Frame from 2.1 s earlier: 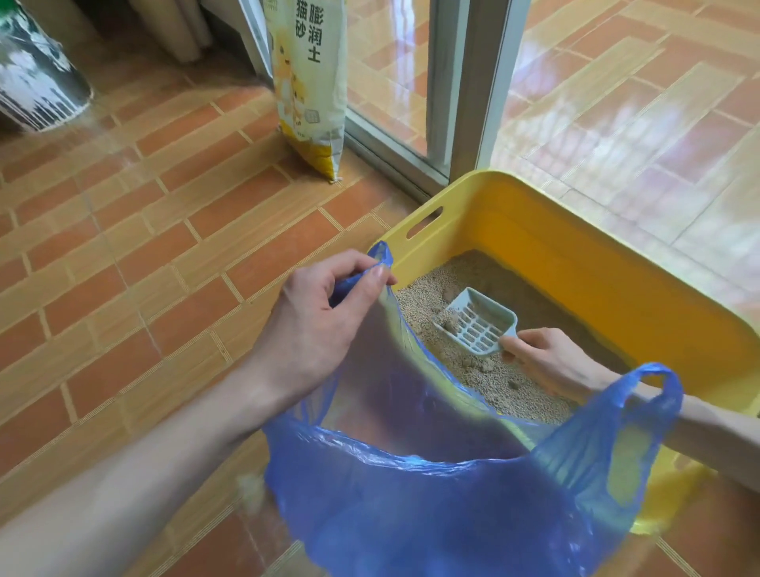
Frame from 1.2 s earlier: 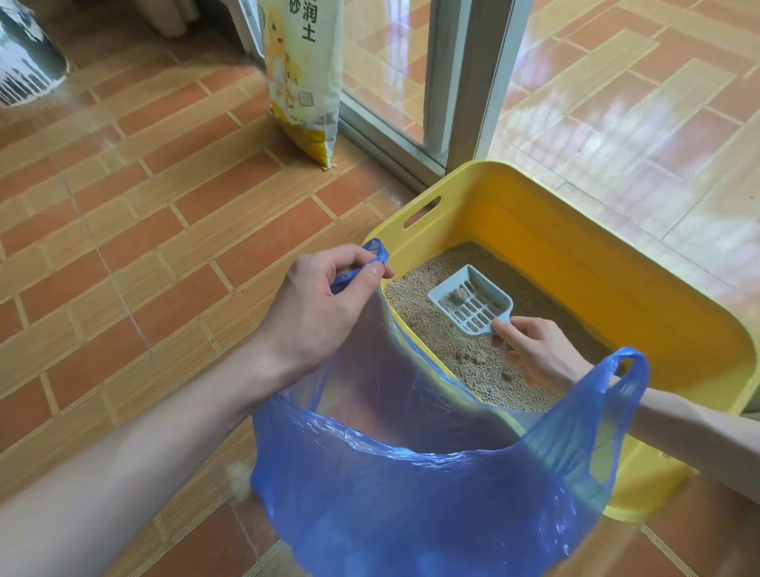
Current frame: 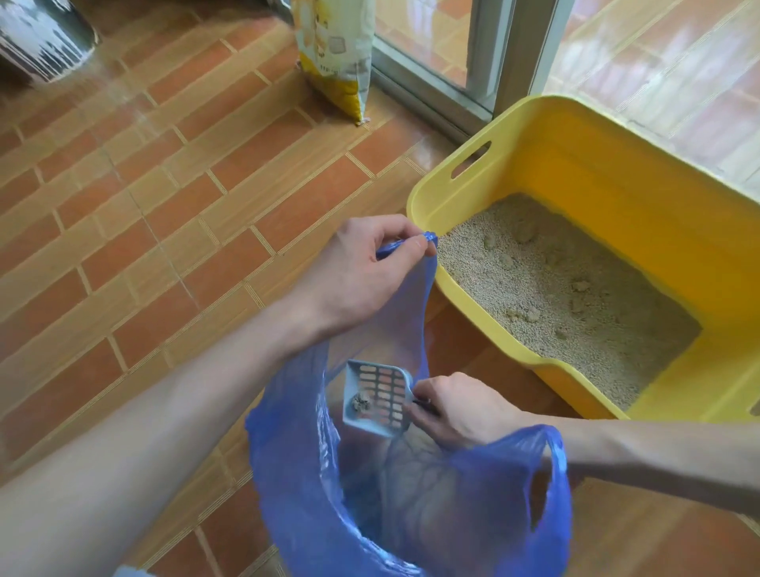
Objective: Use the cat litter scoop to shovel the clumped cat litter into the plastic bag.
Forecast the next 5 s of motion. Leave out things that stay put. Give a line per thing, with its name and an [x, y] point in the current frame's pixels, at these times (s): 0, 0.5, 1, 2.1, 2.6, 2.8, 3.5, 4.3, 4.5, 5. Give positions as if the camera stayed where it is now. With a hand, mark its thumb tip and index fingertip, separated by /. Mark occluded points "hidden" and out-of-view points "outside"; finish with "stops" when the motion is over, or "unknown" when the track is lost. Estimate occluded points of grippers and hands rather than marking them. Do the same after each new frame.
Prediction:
light blue slotted litter scoop: [380, 399] [405, 382] [455, 322] [560, 311] [542, 304] [545, 292] [537, 282] [532, 268] [517, 280] [443, 365]
blue plastic bag: [392, 458] [400, 456] [420, 458] [433, 425] [432, 423] [432, 421] [433, 421] [433, 417] [433, 422] [420, 436]
left hand: [418, 240]/[427, 261] [425, 234]/[438, 252] [427, 234]/[440, 252] [437, 219]/[454, 234] [433, 223]/[449, 240] [438, 220]/[450, 238] [437, 219]/[451, 238] [436, 218]/[449, 235] [436, 219]/[448, 239] [435, 226]/[447, 242]
right hand: [402, 401]/[430, 414] [477, 409]/[472, 400] [499, 341]/[515, 343] [584, 316]/[593, 332] [561, 308]/[572, 344] [566, 302]/[574, 338] [565, 294]/[565, 330] [562, 284]/[562, 320] [555, 291]/[563, 330] [471, 355]/[516, 360]

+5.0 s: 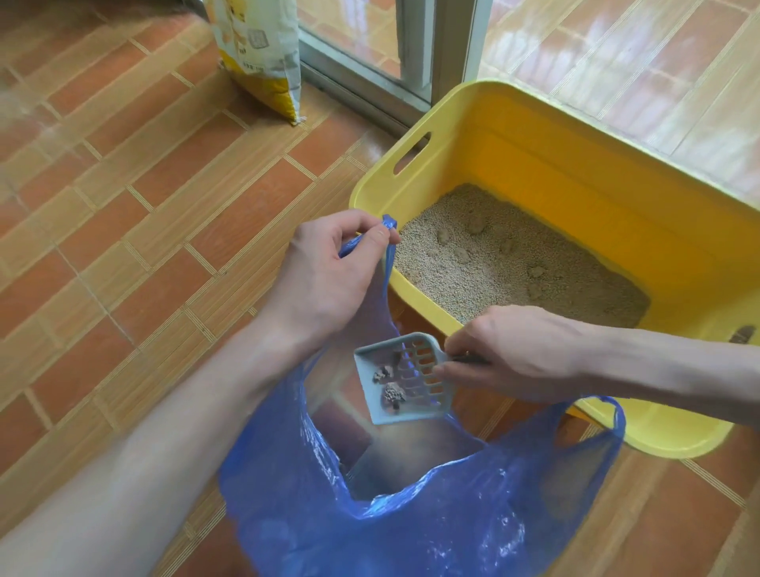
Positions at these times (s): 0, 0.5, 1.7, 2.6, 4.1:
light blue slotted litter scoop: [405, 378] [371, 416] [448, 303] [437, 261] [442, 287]
blue plastic bag: [386, 464] [384, 477] [386, 451] [389, 427] [384, 434]
left hand: [377, 229]/[393, 245] [391, 237]/[406, 256] [371, 227]/[389, 243] [358, 224]/[377, 244] [355, 218]/[375, 236]
right hand: [433, 364]/[480, 362] [405, 397]/[420, 404] [491, 304]/[524, 307] [459, 268]/[472, 278] [483, 293]/[506, 321]

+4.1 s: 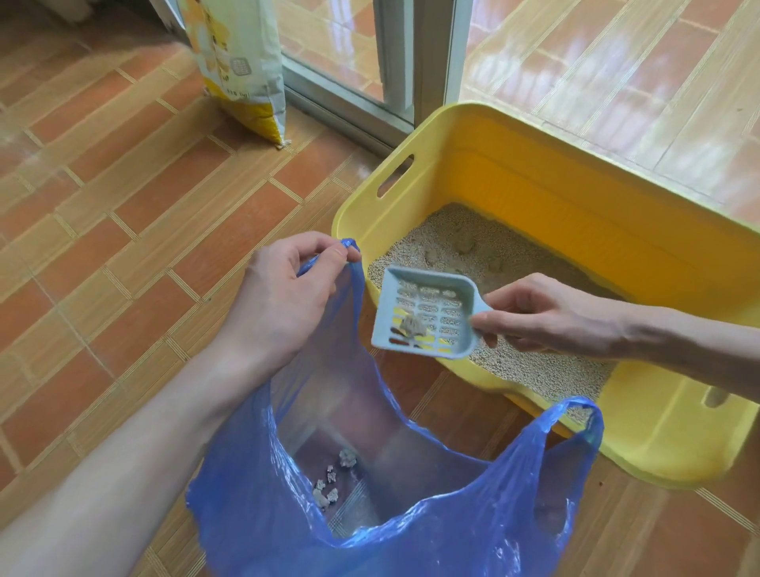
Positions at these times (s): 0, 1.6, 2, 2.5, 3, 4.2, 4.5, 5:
light blue slotted litter scoop: [429, 313] [375, 391] [580, 286] [579, 312] [559, 314] [502, 302] [508, 279] [498, 284]
blue plastic bag: [370, 476] [364, 504] [381, 485] [395, 480] [390, 456] [378, 456] stops
left hand: [335, 245]/[357, 262] [345, 252]/[366, 271] [373, 251]/[388, 270] [410, 258]/[420, 281] [381, 242]/[400, 261] [362, 246]/[381, 265] stops
right hand: [471, 318]/[496, 346] [415, 392]/[447, 386] [610, 275]/[630, 292] [591, 294]/[610, 297] [574, 286]/[603, 295] [535, 294]/[553, 318] [543, 275]/[563, 300] [537, 284]/[546, 303]

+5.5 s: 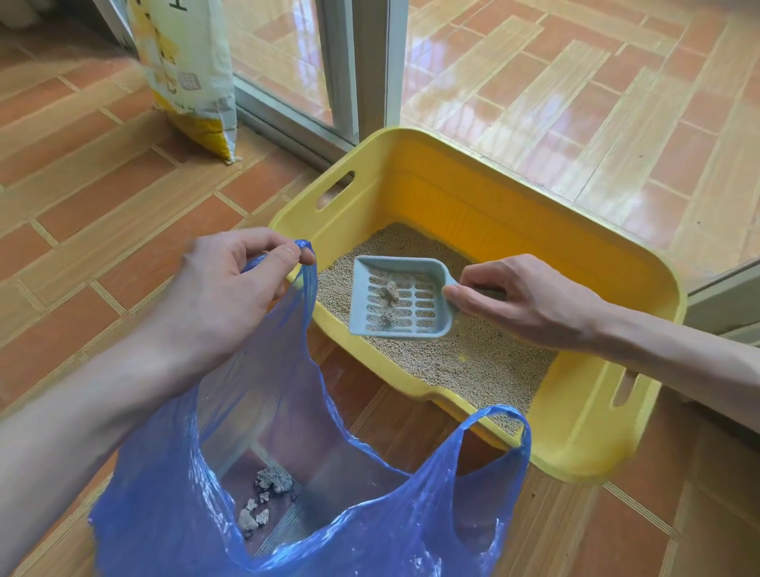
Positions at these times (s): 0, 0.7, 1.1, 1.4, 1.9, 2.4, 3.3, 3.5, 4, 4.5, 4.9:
light blue slotted litter scoop: [405, 297] [311, 405] [300, 437] [309, 418] [329, 377] [498, 292] [472, 290] [468, 283] [444, 292] [444, 291] [437, 290]
blue plastic bag: [294, 470] [280, 513] [267, 514] [261, 513] [270, 512] [278, 485] [282, 474] [280, 476] [281, 474] [276, 475] [281, 467]
left hand: [290, 241]/[312, 264] [273, 252]/[293, 273] [280, 258]/[300, 280] [279, 262]/[298, 281] [284, 256]/[303, 277] [288, 250]/[308, 273] [277, 254]/[305, 271] [274, 254]/[302, 272] [271, 257]/[295, 278] [275, 249]/[296, 270] [276, 251]/[300, 274]
right hand: [448, 291]/[463, 318] [341, 390]/[394, 376] [328, 413]/[343, 414] unknown

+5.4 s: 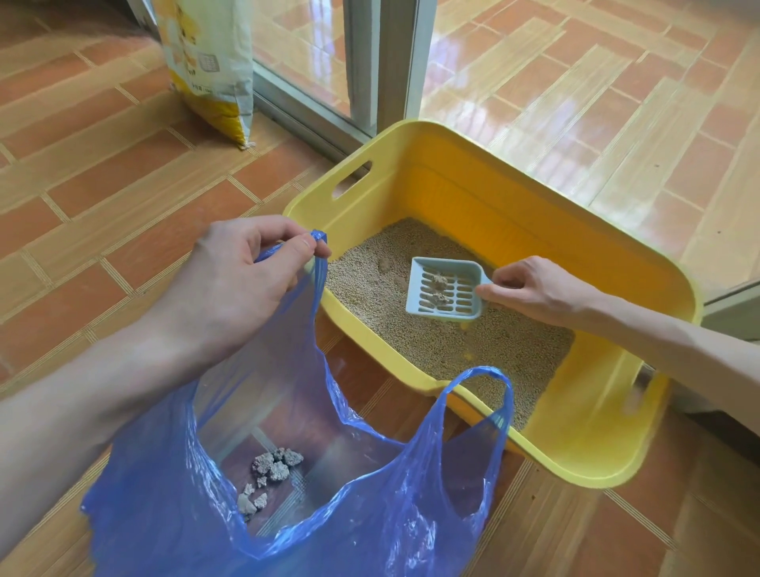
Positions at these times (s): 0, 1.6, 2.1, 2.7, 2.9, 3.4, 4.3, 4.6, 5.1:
light blue slotted litter scoop: [448, 289] [283, 424] [378, 331] [440, 277] [432, 281] [411, 283] [416, 279] [420, 281] [421, 287]
blue plastic bag: [294, 452] [263, 489] [267, 482] [282, 470] [282, 468] [280, 472] [279, 472] [280, 466] [282, 462]
left hand: [305, 234]/[325, 256] [290, 245]/[312, 268] [283, 240]/[306, 260] [284, 244]/[306, 267] [276, 246]/[297, 268] [273, 245]/[296, 269] [278, 238]/[299, 261] [292, 234]/[313, 258] [299, 235]/[319, 258]
right hand: [477, 289]/[500, 306] [348, 402]/[348, 415] [417, 317]/[457, 316] [449, 262]/[483, 266] [444, 266]/[472, 274] [423, 273]/[450, 279] [442, 275]/[465, 294] [448, 279]/[471, 299] [448, 284]/[470, 304]

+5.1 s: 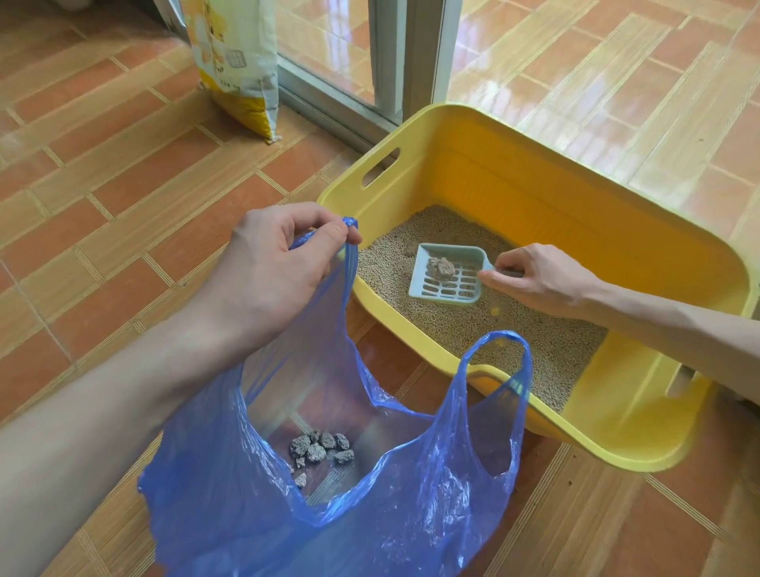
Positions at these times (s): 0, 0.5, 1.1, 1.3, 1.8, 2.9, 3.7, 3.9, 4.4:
light blue slotted litter scoop: [451, 274] [449, 269] [355, 376] [340, 380] [324, 393] [470, 232] [411, 255] [423, 266] [488, 254]
blue plastic bag: [329, 440] [328, 442] [323, 458] [321, 464] [308, 468] [313, 454] [309, 446] stops
left hand: [337, 223]/[357, 245] [330, 222]/[351, 246] [330, 224]/[351, 246] [324, 227]/[345, 248] [323, 231]/[345, 251] [335, 237]/[354, 259] stops
right hand: [479, 270]/[503, 290] [480, 267]/[505, 288] [387, 350]/[432, 335] [366, 358]/[401, 343] [369, 375]/[387, 384] [498, 229]/[529, 236] [453, 246]/[458, 255] [470, 256]/[479, 269] [499, 240]/[540, 242]

